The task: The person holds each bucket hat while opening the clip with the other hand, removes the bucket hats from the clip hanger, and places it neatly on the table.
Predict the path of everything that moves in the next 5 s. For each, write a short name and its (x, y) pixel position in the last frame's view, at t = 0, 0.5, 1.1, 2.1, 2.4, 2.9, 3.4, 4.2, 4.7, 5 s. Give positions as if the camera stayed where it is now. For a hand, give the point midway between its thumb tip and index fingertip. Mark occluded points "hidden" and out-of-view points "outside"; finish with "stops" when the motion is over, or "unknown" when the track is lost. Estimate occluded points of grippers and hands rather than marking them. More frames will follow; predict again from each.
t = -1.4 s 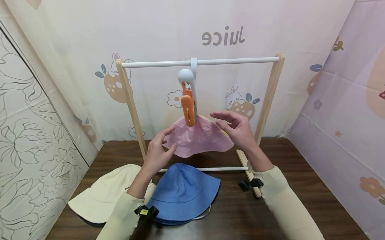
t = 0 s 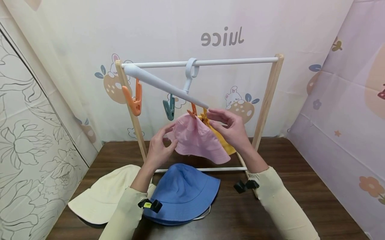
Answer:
left hand: (182, 132) (183, 127) (183, 123) (186, 119) (186, 118) (188, 117) (188, 116) (190, 112) (191, 108) (192, 107)
right hand: (216, 117) (212, 123) (210, 128) (209, 133) (208, 134) (207, 136) (206, 140) stops

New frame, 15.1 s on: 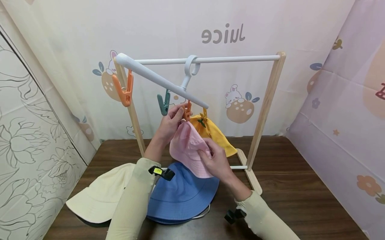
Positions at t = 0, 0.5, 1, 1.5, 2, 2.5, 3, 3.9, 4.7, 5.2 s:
pink bucket hat: (191, 149) (190, 148) (191, 149) (191, 149) (193, 151) (193, 153) (195, 155) (198, 158) (201, 161) (205, 165)
left hand: (192, 106) (192, 106) (192, 106) (193, 110) (193, 111) (194, 114) (195, 117) (196, 122) (195, 126) (194, 130)
right hand: (202, 147) (202, 147) (203, 147) (204, 147) (206, 149) (207, 151) (209, 153) (216, 158) (220, 160) (226, 163)

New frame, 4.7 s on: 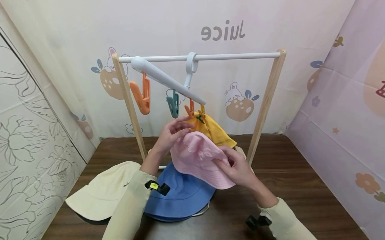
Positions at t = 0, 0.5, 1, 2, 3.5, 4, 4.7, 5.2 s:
pink bucket hat: (200, 159) (204, 163) (208, 166) (218, 171) (230, 180) (231, 185) (232, 183) (233, 182)
left hand: (195, 125) (193, 128) (190, 130) (183, 136) (174, 139) (174, 139) (175, 138) (179, 137)
right hand: (219, 159) (225, 161) (231, 164) (241, 167) (253, 174) (252, 178) (251, 176) (251, 174)

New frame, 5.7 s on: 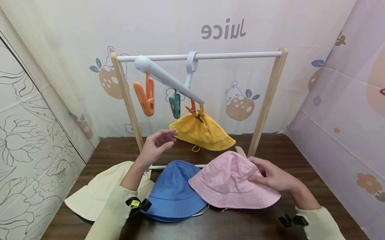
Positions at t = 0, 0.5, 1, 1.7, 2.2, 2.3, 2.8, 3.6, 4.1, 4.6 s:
right hand: (252, 175) (252, 175) (251, 175) (250, 170) (252, 167) (252, 168) (254, 167) (255, 162) (253, 159) (250, 155)

